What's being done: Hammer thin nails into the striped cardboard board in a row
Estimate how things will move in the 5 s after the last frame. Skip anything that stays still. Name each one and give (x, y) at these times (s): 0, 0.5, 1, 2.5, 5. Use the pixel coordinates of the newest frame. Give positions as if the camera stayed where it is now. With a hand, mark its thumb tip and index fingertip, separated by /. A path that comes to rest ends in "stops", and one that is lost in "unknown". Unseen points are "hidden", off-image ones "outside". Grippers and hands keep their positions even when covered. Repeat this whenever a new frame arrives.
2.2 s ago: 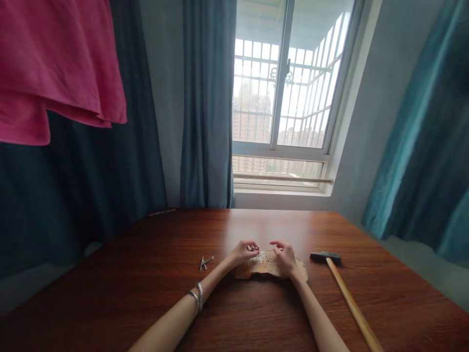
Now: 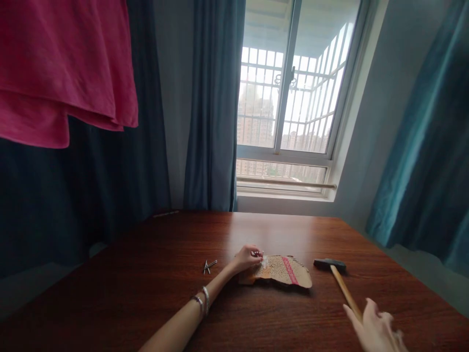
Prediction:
wooden-handled hammer: (346, 291) (326, 286) (301, 279) (291, 278) hidden
left hand: (262, 260)/(262, 259) (262, 260)/(262, 260) (262, 260)/(261, 260) (262, 262)/(262, 261) (249, 225)/(252, 229)

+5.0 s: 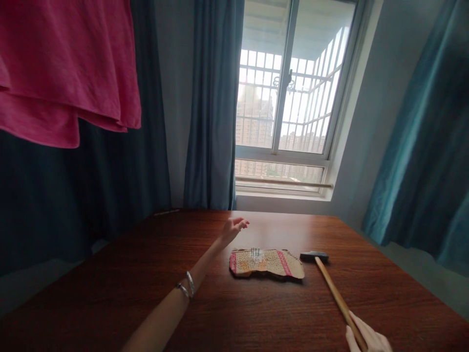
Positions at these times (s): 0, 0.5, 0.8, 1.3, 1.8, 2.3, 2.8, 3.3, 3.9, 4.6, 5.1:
thin metal nail: (206, 262) (206, 262) (207, 261) (216, 246) (263, 280) (264, 281) (263, 251) (262, 252) stops
left hand: (246, 221)/(249, 225) (203, 260)/(201, 258) (206, 262)/(206, 260) (216, 246)/(217, 249) (262, 281)/(261, 285) (261, 281)/(263, 284) (252, 253)/(254, 236) (256, 253)/(259, 241) (262, 251)/(262, 251) stops

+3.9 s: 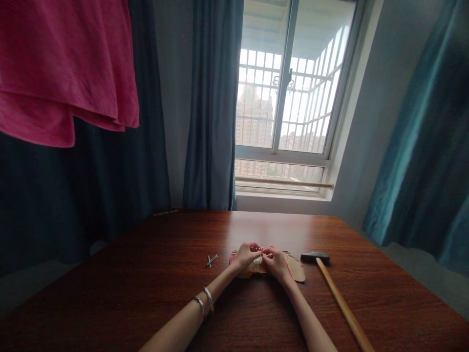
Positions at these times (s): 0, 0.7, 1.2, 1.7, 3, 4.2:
wooden-handled hammer: (336, 291) (336, 291) (332, 288) (328, 283) (287, 275) (283, 276)
right hand: (262, 252)/(262, 255) (293, 256)/(291, 248) unknown

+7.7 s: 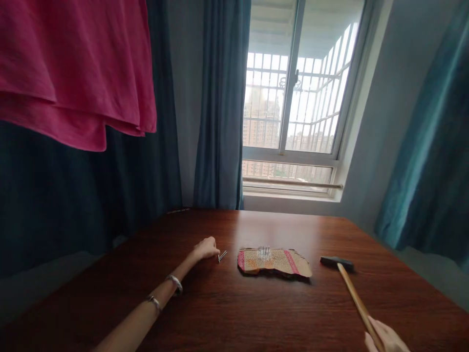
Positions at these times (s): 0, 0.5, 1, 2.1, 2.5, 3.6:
thin metal nail: (218, 257) (221, 255) (229, 239) (277, 246) (271, 250) (271, 253)
left hand: (217, 255)/(215, 252) (218, 258)/(216, 256) (229, 239)/(228, 241) (262, 237)/(264, 242) (268, 232)/(268, 236) (272, 251)/(271, 247)

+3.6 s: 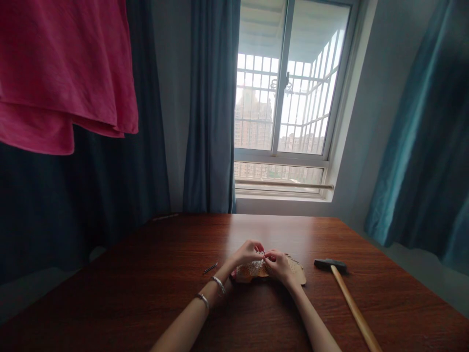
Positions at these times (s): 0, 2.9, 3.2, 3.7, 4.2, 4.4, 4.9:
wooden-handled hammer: (347, 296) hidden (292, 274) (290, 275) (288, 278) (291, 275) (289, 278)

